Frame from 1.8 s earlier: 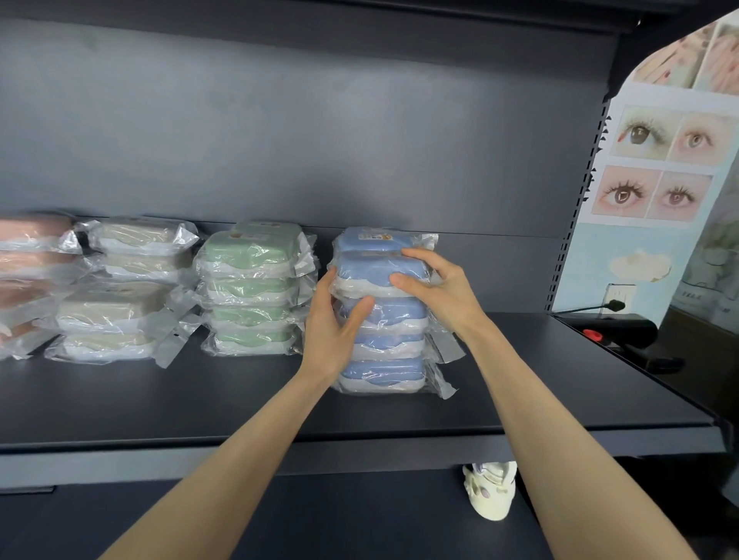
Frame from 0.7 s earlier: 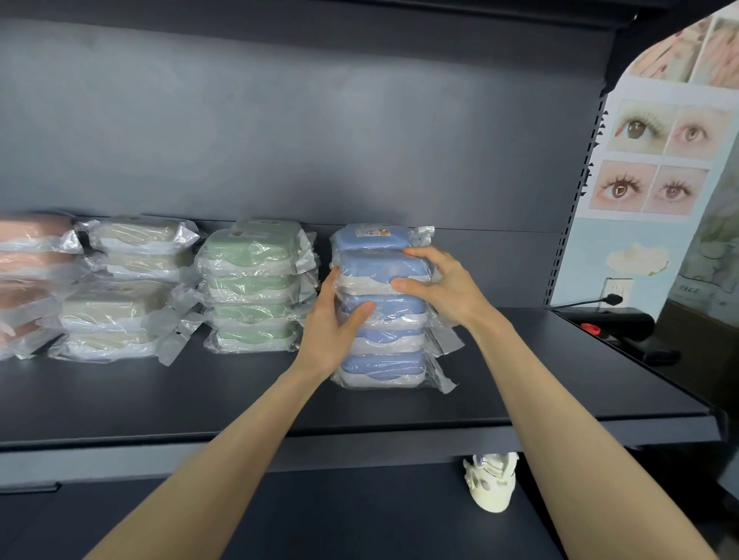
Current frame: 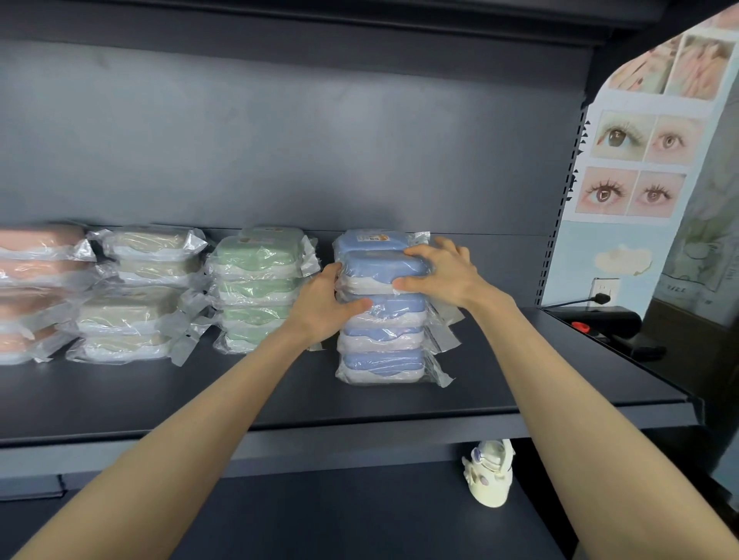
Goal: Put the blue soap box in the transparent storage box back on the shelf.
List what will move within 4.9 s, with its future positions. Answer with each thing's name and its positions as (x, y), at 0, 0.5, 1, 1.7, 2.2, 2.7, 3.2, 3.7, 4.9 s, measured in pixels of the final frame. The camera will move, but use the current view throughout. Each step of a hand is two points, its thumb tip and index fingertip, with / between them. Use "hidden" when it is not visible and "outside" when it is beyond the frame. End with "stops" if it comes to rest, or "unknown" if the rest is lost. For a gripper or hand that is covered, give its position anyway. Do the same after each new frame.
blue soap box in plastic wrap: hidden hidden hidden outside outside outside outside outside (622, 444)
left hand: (370, 300)/(350, 265) (383, 267)/(367, 224) (624, 420)/(588, 340) outside outside outside outside outside (615, 452)/(561, 425)
right hand: (394, 277)/(403, 245) (431, 266)/(440, 228) (694, 405)/(679, 330) outside outside outside outside outside outside/(713, 374)

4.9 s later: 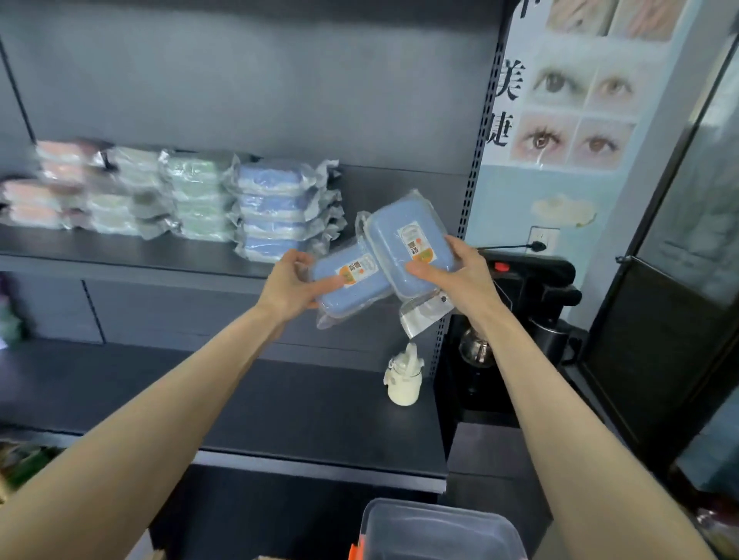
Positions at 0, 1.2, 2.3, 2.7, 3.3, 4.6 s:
blue soap box in plastic wrap: (350, 278) (376, 244) (372, 233) stops
blue soap box in plastic wrap: (410, 245) (381, 217) (372, 209) (372, 210) (379, 212) (379, 212)
left hand: (341, 280)/(316, 263) (368, 247)/(349, 232) (363, 232)/(350, 228) (362, 232)/(344, 222) (384, 195)/(375, 172) outside
right hand: (406, 267)/(424, 241) (388, 228)/(398, 214) (388, 220)/(388, 204) (387, 220)/(391, 200) (419, 189)/(424, 168) outside

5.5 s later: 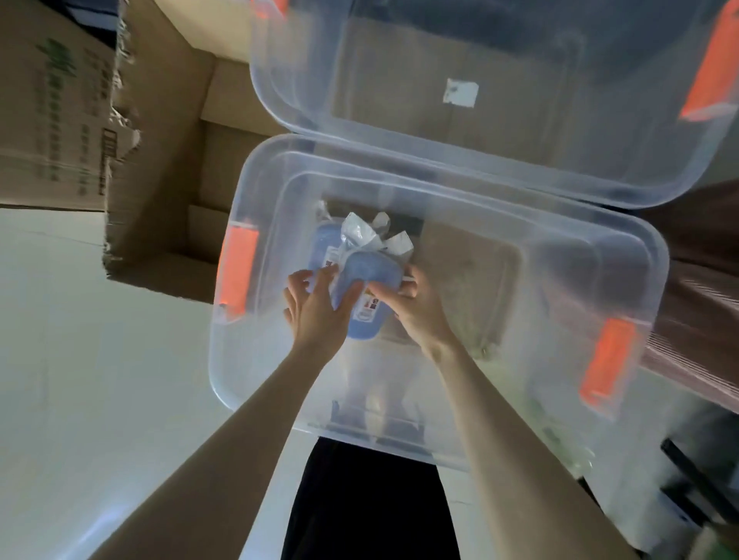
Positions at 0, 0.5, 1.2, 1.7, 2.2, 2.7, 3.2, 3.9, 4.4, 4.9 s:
blue soap box in plastic wrap: (367, 293) (413, 299) (437, 465) hidden hidden hidden hidden hidden hidden hidden
blue soap box in plastic wrap: (328, 254) (353, 275) (283, 337) hidden hidden hidden hidden hidden hidden hidden
left hand: (357, 281)/(337, 265) (363, 271)/(322, 266) (289, 325)/(234, 253) unknown
right hand: (370, 287)/(387, 273) (416, 283)/(439, 277) (460, 355)/(498, 313) unknown

